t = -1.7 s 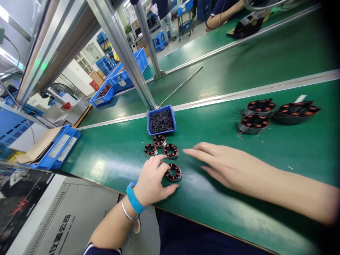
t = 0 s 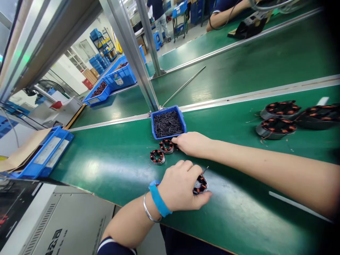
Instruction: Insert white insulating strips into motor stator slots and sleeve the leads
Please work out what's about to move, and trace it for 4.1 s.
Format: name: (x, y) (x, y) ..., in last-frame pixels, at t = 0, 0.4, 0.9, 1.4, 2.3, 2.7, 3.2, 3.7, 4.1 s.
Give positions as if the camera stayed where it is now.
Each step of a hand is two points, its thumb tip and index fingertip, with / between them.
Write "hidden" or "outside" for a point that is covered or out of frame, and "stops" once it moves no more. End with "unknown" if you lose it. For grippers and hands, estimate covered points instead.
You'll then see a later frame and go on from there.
left hand: (213, 196)/(201, 178) (216, 195)/(208, 173) (216, 194)/(211, 175) unknown
right hand: (178, 144)/(175, 145) (212, 156)/(218, 161) (218, 166)/(219, 173) (218, 165)/(220, 174) (220, 170)/(212, 174) (219, 167)/(220, 177) (215, 168)/(207, 174) (208, 172)/(212, 178) (217, 179)/(210, 184)

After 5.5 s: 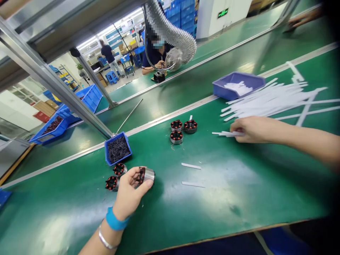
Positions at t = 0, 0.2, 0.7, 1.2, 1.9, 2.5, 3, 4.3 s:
copper-wound motor stator: (145, 176) (146, 172) (142, 175) (152, 180) (162, 181) (164, 188) (162, 197) (164, 186)
short white insulating strip: (191, 166) (191, 166) (190, 168) (159, 176) hidden hidden hidden hidden
left hand: (153, 180)/(147, 170) (144, 166)/(149, 166) (134, 166)/(143, 164) (149, 176)/(153, 170) (161, 182)/(160, 172) (162, 191)/(163, 182) (155, 192)/(164, 188) (163, 187)/(164, 175)

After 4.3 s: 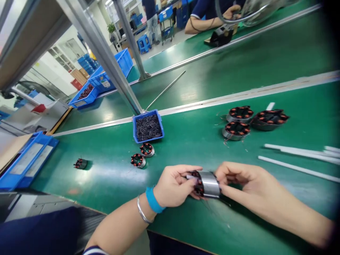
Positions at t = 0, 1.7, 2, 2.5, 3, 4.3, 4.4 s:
copper-wound motor stator: (206, 184) (188, 179) (194, 179) (202, 186) (207, 184) (188, 175) (189, 178)
long white insulating strip: (299, 169) (287, 177) (243, 188) (220, 183) (271, 229) (338, 190) outside
long white insulating strip: hidden hidden hidden hidden hidden (288, 147) (281, 148)
left hand: (205, 185)/(204, 169) (198, 182)/(194, 172) (194, 180)/(200, 167) (204, 185)/(203, 176) (205, 190)/(204, 177) (200, 182)/(189, 164) (197, 179)/(189, 168)
right hand: (209, 184)/(221, 190) (267, 170)/(278, 176) (212, 179)/(216, 190) (208, 179)/(211, 185) (206, 183)/(213, 191) (292, 148)/(293, 153) (281, 147)/(283, 154)

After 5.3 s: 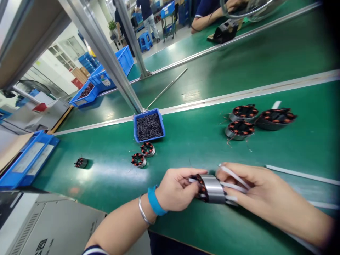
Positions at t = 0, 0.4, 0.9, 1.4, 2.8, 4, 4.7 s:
copper-wound motor stator: (210, 188) (214, 195) (218, 197) (202, 186) (212, 194) (195, 182) (216, 187)
short white insulating strip: (230, 198) (236, 204) (243, 207) hidden hidden hidden hidden
long white insulating strip: (236, 188) (245, 193) (260, 202) (281, 215) (264, 215) (276, 213) (284, 198)
long white insulating strip: (236, 177) (241, 183) (241, 179) (287, 167) (223, 160) stops
left hand: (203, 188)/(209, 174) (201, 197)/(212, 185) (205, 198)/(214, 182) (199, 184)/(211, 175) (204, 196)/(209, 185) (203, 192)/(197, 173) (207, 188)/(209, 174)
right hand: (214, 184)/(224, 191) (218, 192)/(237, 203) (214, 190)/(238, 198) (271, 152)/(242, 163) (205, 195)/(218, 200) (262, 157)/(273, 161) (215, 184)/(213, 187)

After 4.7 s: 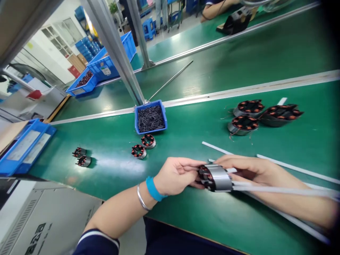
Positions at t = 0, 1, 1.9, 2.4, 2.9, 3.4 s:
copper-wound motor stator: (217, 178) (211, 185) (198, 168) (210, 173) (211, 180) (217, 182)
long white insulating strip: (284, 190) (300, 215) (315, 169) (296, 171) (260, 177) (277, 155)
left hand: (207, 179)/(210, 166) (204, 189)/(202, 175) (198, 169)/(204, 160) (211, 180)/(210, 161) (204, 182)/(206, 172) (209, 183)/(207, 173)
right hand: (217, 175)/(213, 178) (219, 183)/(234, 192) (246, 179)/(257, 188) (216, 176)/(230, 182) (210, 179)/(224, 188) (216, 177)/(241, 186)

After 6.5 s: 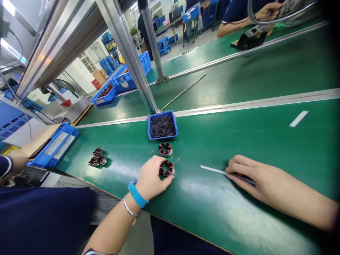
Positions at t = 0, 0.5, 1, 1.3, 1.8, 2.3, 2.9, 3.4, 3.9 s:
copper-wound motor stator: (166, 169) (182, 172) (178, 173) stops
copper-wound motor stator: (165, 149) (165, 149) (166, 153) (170, 155) (172, 157) stops
long white insulating strip: (231, 174) (223, 174) stops
left hand: (171, 175)/(168, 164) (187, 180)/(181, 169) (176, 156)/(166, 147) (177, 157)/(176, 148) (177, 159)/(179, 150) stops
right hand: (227, 173)/(229, 179) (167, 130)/(166, 129) (163, 124)/(163, 126) (172, 140)/(181, 144) (177, 145)/(182, 147) (177, 145)/(183, 147) (177, 144)/(183, 148) (183, 141)/(190, 145) (183, 157)/(194, 161)

